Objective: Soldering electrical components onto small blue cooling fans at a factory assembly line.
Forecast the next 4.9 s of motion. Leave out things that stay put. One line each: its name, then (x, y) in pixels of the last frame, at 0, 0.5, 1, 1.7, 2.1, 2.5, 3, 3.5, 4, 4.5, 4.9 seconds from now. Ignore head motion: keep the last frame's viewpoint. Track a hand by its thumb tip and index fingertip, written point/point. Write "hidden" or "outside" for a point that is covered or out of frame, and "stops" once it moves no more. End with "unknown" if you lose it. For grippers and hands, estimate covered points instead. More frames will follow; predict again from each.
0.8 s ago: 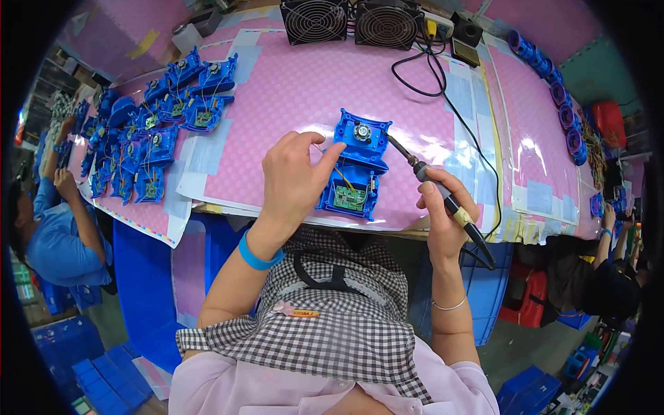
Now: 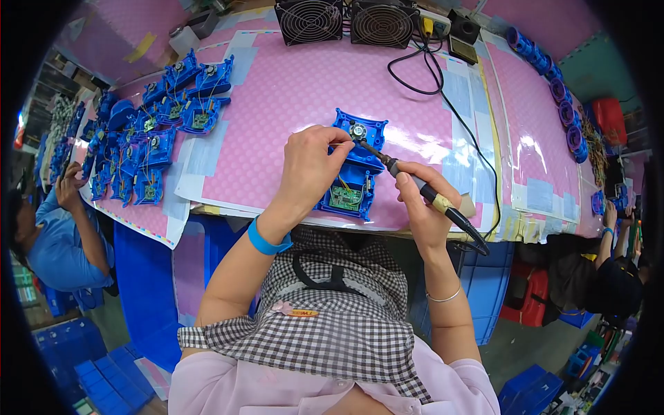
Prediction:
soldering iron: (405, 174) (408, 173) (447, 165) (263, 189) (239, 176) (348, 165) (536, 178) (573, 182) (469, 128) (458, 86) (426, 108)
wired blue housing assembly with speaker and circuit board: (354, 165) (354, 165) (354, 165) (239, 197) (185, 175) stops
blue housing half with circuit board: hidden hidden hidden hidden hidden (565, 172) (565, 172) (559, 163) (421, 138) (390, 152) (341, 171)
blue housing half with speaker: hidden hidden hidden hidden hidden (565, 164) (565, 164) (563, 158) (420, 115) (404, 83) (387, 98)
left hand: (347, 145)/(343, 138) (347, 145)/(343, 138) (349, 144)/(346, 140) (151, 227)/(160, 229) (192, 230)/(190, 229) (304, 194)/(279, 205) (288, 154)/(305, 161) (276, 148)/(288, 160) (358, 169)/(350, 170) (381, 160)/(355, 168) (320, 176)/(310, 178)
right hand: (401, 176)/(400, 162) (406, 176)/(406, 163) (443, 178)/(446, 162) (257, 244)/(257, 215) (222, 215)/(235, 202) (300, 206)/(334, 195) (507, 171)/(521, 185) (553, 173)/(569, 175) (423, 149)/(449, 146) (426, 96)/(443, 98) (408, 124)/(411, 125)

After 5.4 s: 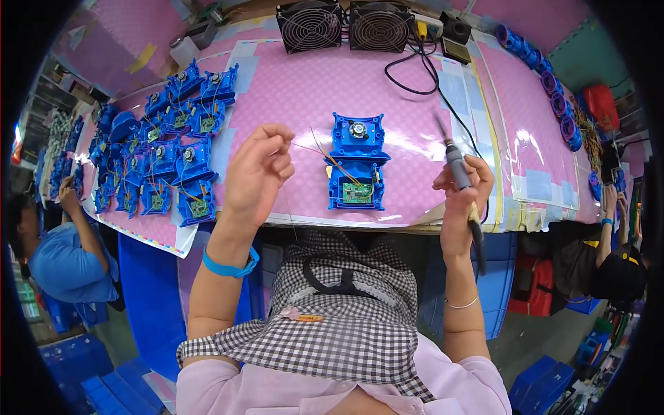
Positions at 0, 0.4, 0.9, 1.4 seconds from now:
soldering iron: (456, 166) (411, 168) (406, 163) (428, 161)
left hand: (274, 139)/(286, 131) (332, 145)/(335, 139) (337, 141)/(340, 134) (356, 145)/(360, 136)
right hand: (471, 182)/(460, 162) (413, 172)/(411, 158) (408, 167)/(406, 153) (431, 162)/(427, 151)

